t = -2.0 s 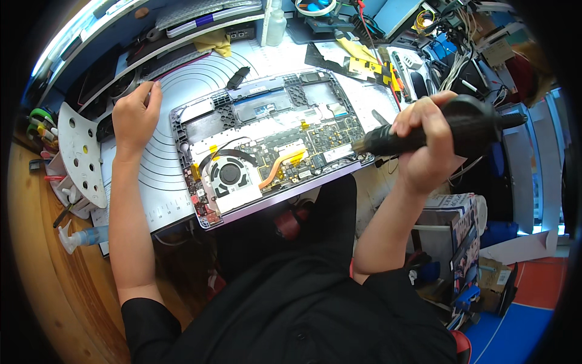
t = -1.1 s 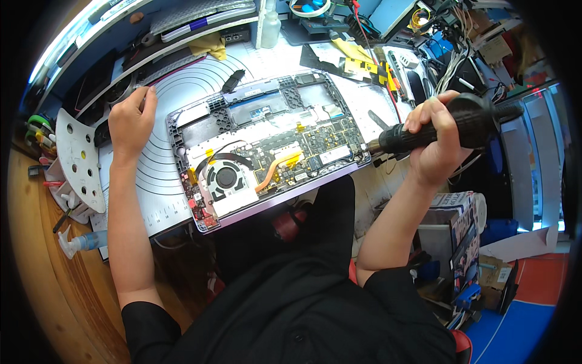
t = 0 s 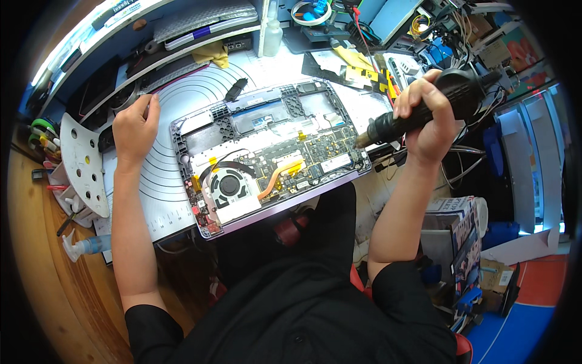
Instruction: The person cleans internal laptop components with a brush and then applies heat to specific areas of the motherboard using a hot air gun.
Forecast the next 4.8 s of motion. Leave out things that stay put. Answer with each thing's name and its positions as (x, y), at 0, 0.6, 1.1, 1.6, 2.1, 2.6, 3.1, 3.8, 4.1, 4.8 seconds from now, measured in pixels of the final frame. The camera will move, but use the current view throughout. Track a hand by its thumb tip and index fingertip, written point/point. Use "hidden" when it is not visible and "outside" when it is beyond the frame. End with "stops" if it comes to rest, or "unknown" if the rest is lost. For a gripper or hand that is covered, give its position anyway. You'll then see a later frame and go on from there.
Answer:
black hot air gun: (423, 109) (420, 99) (420, 98) (422, 92) (406, 83) (402, 91) (406, 93) (387, 123) (360, 171) (358, 128)
right hand: (425, 84)/(422, 78) (420, 72)/(416, 66) (421, 72)/(420, 68) (429, 64)/(428, 61) (414, 50)/(412, 50) (401, 65)/(394, 63) (391, 67)/(393, 63) (402, 96)/(390, 82) (396, 160)/(375, 128) (362, 109)/(362, 84)

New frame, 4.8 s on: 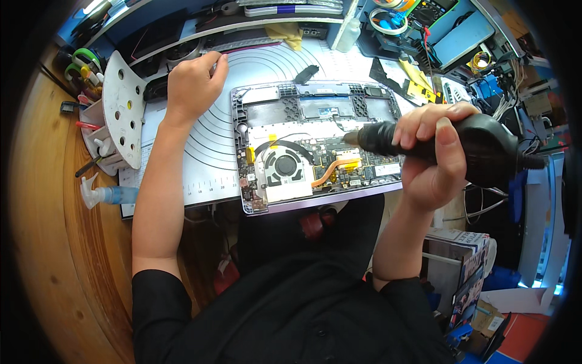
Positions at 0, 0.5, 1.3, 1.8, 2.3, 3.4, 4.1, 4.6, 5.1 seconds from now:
black hot air gun: (436, 144) (429, 140) (439, 255) (450, 250) (463, 240) (472, 219) (476, 189) (462, 129) (445, 101)
left hand: (224, 58)/(220, 65) (225, 58)/(221, 66) (221, 59)/(216, 66) (208, 59)/(204, 63) (206, 60)/(202, 66) (210, 59)/(206, 63) (215, 60)/(210, 68) (218, 61)/(214, 67) (220, 61)/(216, 68)
right hand: (445, 129)/(446, 107) (446, 126)/(444, 102) (459, 282)/(465, 239) (460, 266)/(466, 242) (476, 252)/(479, 234) (485, 223)/(491, 208) (491, 183)/(496, 176) (479, 117)/(476, 114) (455, 83)/(454, 83)

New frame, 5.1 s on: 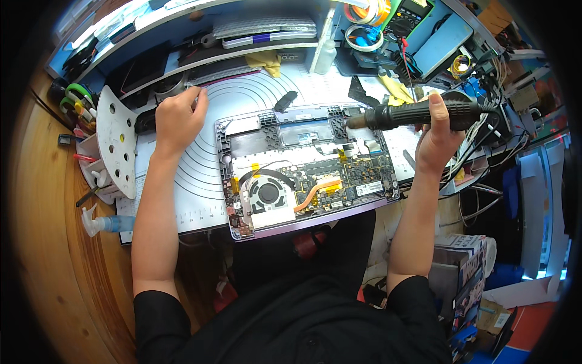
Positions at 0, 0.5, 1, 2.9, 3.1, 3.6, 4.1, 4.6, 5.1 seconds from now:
black hot air gun: (423, 114) (410, 111) (397, 111) (451, 248) stops
left hand: (204, 92)/(201, 99) (210, 94)/(207, 101) (210, 93)/(208, 100) (306, 133)/(311, 129) (301, 138)/(310, 134) (299, 136)/(307, 137) (308, 138)/(312, 138) (316, 162)/(336, 144) (309, 146)/(328, 137)
right hand: (432, 95)/(432, 94) (427, 90)/(422, 88) (413, 91)/(415, 86) (484, 252)/(473, 240) unknown

